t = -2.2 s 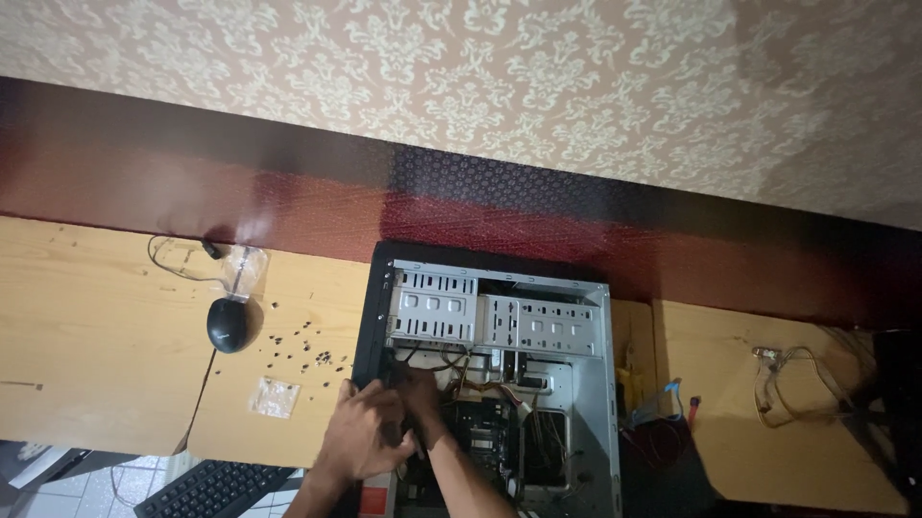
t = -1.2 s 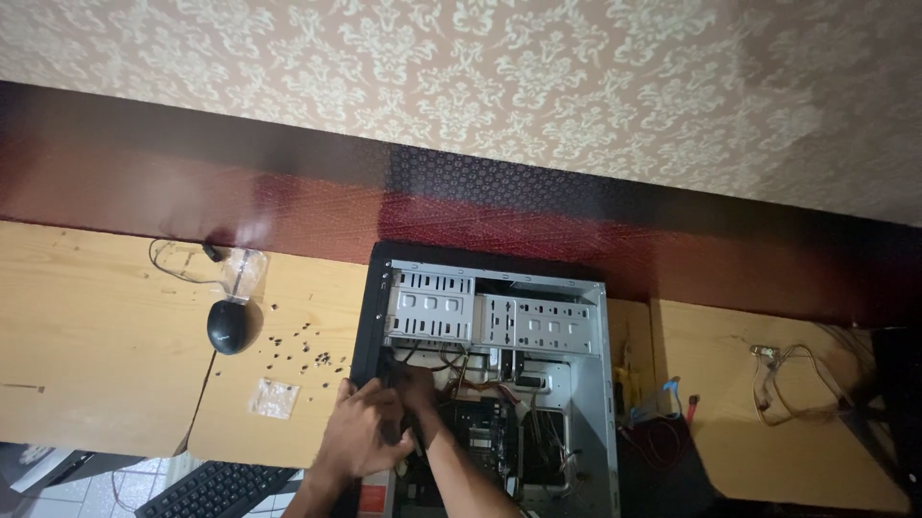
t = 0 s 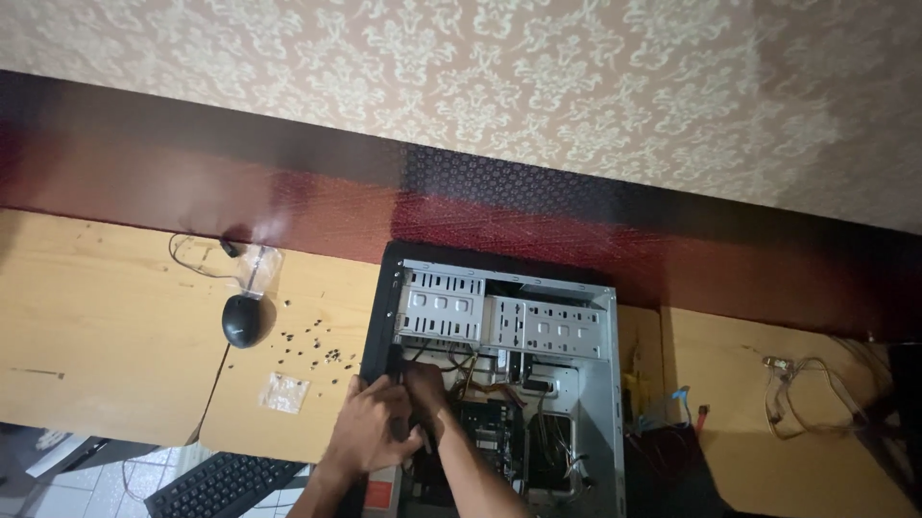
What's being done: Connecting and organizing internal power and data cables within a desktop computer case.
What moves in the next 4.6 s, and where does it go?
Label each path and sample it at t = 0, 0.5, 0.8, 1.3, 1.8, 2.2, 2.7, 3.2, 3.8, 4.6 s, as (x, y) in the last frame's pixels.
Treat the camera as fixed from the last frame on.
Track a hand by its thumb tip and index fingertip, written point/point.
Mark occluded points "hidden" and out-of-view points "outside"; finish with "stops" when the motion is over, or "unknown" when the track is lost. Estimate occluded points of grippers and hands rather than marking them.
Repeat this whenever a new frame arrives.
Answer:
bundle of power supply cables: (408, 388) (411, 391) (416, 389) (443, 389) (452, 400) (456, 401) (452, 410) (441, 413) (414, 387) (406, 386)
left hand: (424, 433)/(399, 435) (423, 434)/(402, 431) (419, 421)/(414, 420) (442, 397)/(441, 383) (455, 404)/(450, 402) (440, 392)/(441, 400) (443, 419)/(447, 415) (431, 425)/(442, 412) (359, 365)/(370, 369) (363, 364)/(374, 369)
right hand: (401, 366)/(403, 381) (406, 370)/(401, 375) (414, 364)/(421, 355) (447, 388)/(449, 395) (451, 405)/(461, 405) (450, 416)/(460, 431) (442, 425)/(438, 420) (422, 439)/(422, 441) (401, 377)/(405, 381) (401, 370)/(399, 377)

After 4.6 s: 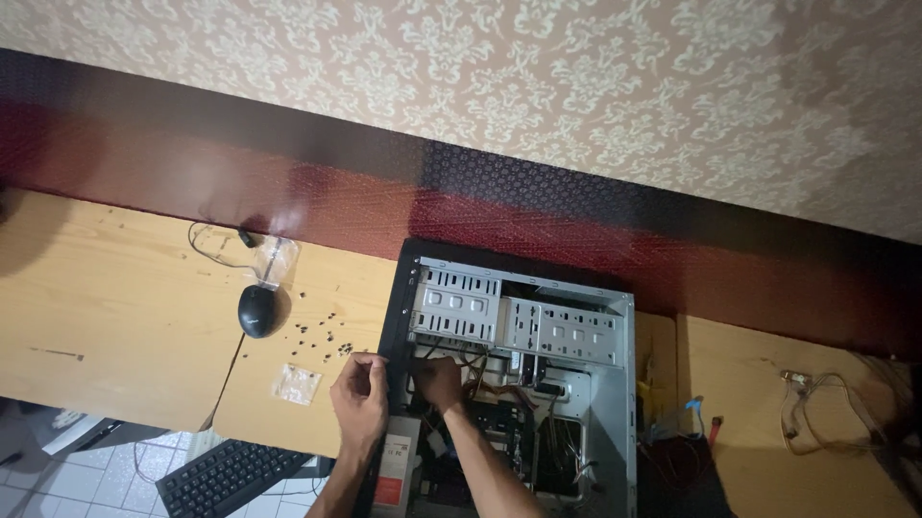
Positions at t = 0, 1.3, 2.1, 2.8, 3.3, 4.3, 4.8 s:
left hand: (376, 359)/(386, 365) (377, 359)/(387, 367) (377, 359)/(387, 368) (377, 359)/(388, 367) (380, 355)/(389, 362) (433, 301)/(394, 250) (432, 298)/(396, 247)

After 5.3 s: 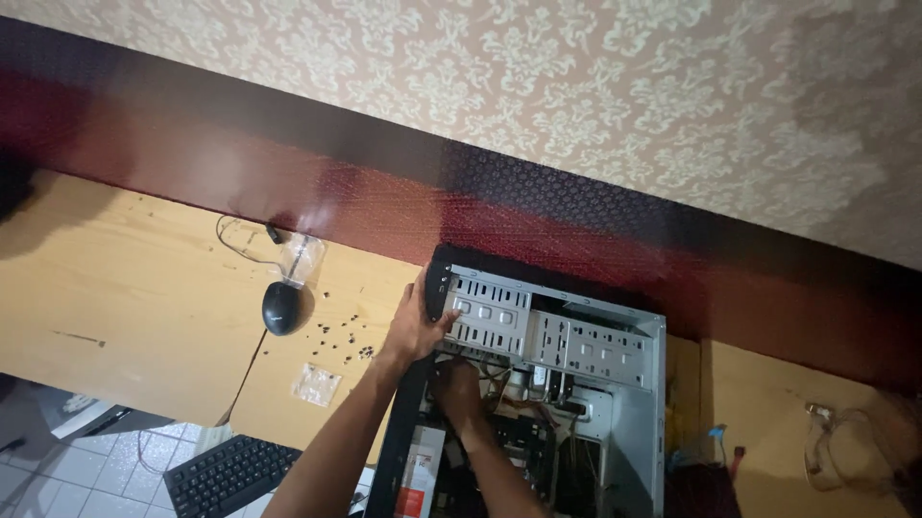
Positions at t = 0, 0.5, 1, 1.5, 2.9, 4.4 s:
bundle of power supply cables: (438, 384) (433, 382) (438, 377) (467, 389) (463, 384) (500, 420)
right hand: (429, 366)/(425, 373) (426, 367)/(421, 378) (431, 366)/(445, 375) (473, 375)/(470, 366) (457, 363)/(461, 355) (523, 407)/(528, 401)

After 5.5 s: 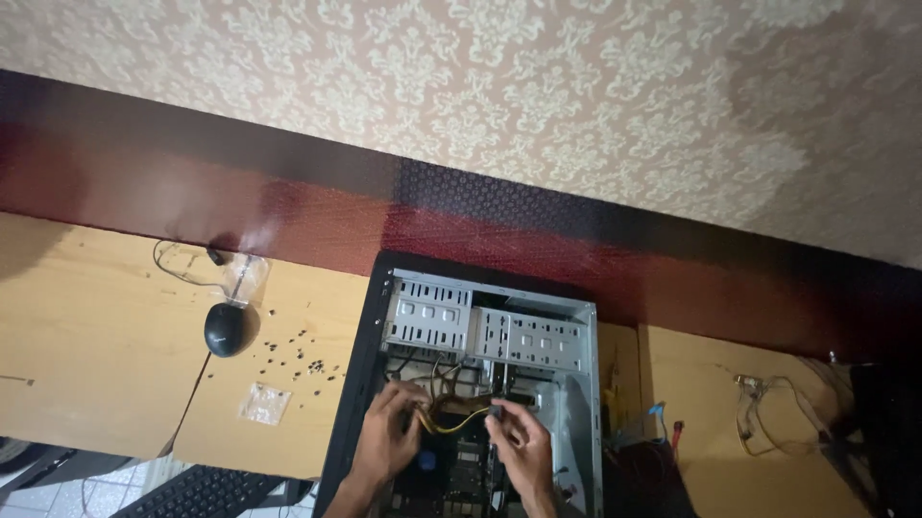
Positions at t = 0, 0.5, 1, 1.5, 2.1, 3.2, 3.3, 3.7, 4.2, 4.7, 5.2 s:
bundle of power supply cables: (455, 417) (461, 420) (464, 416) (452, 405) (460, 414) (470, 407) (470, 406) (463, 400) (467, 400) (467, 411) (455, 416)
left hand: (418, 412)/(428, 402) (439, 445)/(442, 428) (447, 424)/(443, 411) (447, 414)/(441, 407) (463, 445)/(478, 433) (450, 379)/(450, 365) (459, 372)/(457, 382) (450, 414)/(462, 412) (453, 395)/(460, 389) (459, 433)/(472, 419) (466, 452)/(465, 449)
right hand: (491, 420)/(494, 400) (482, 420)/(493, 406) (499, 422)/(520, 444) (489, 409)/(502, 431) (473, 428)/(477, 418) (489, 424)/(488, 430) (487, 426)/(491, 431) (496, 425)/(490, 432) (481, 443)/(485, 441) (477, 453)/(480, 454) (479, 448)/(477, 448)

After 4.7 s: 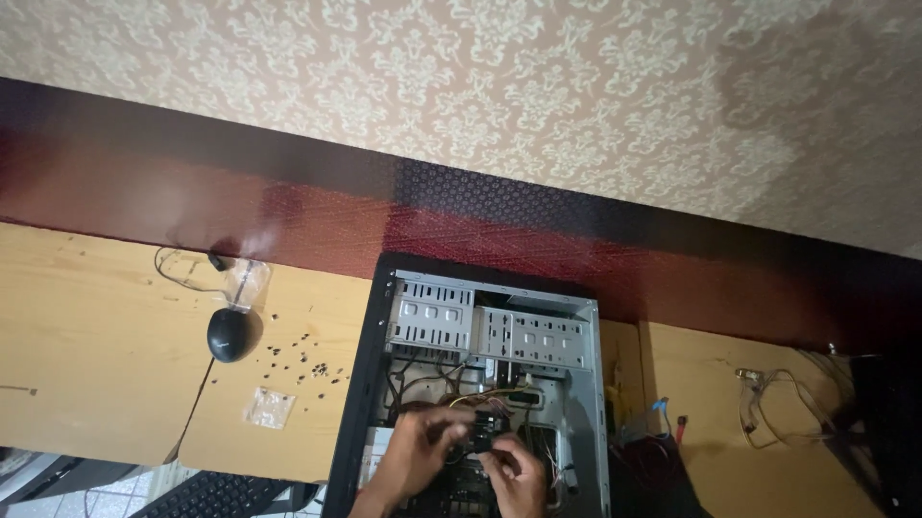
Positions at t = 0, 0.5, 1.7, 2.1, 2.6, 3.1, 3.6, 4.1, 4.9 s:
bundle of power supply cables: (471, 410) (460, 415) (456, 409) (461, 395) (469, 402) (445, 415) (452, 408) (457, 414) (472, 413)
left hand: (464, 431)/(476, 417) (471, 450)/(470, 447) (456, 442)/(459, 430) (420, 411)/(419, 406) (435, 412)/(426, 381) (440, 486)/(444, 445) (424, 452)/(476, 412) (437, 431)/(440, 431) (442, 447)/(452, 447)
right hand: (482, 452)/(485, 453) (483, 447)/(482, 447) (512, 419)/(516, 415) (514, 385)/(525, 385) (519, 408)/(516, 403) (466, 401)/(473, 403) (449, 433)/(443, 426) (435, 439)/(439, 435) (493, 401)/(474, 409)

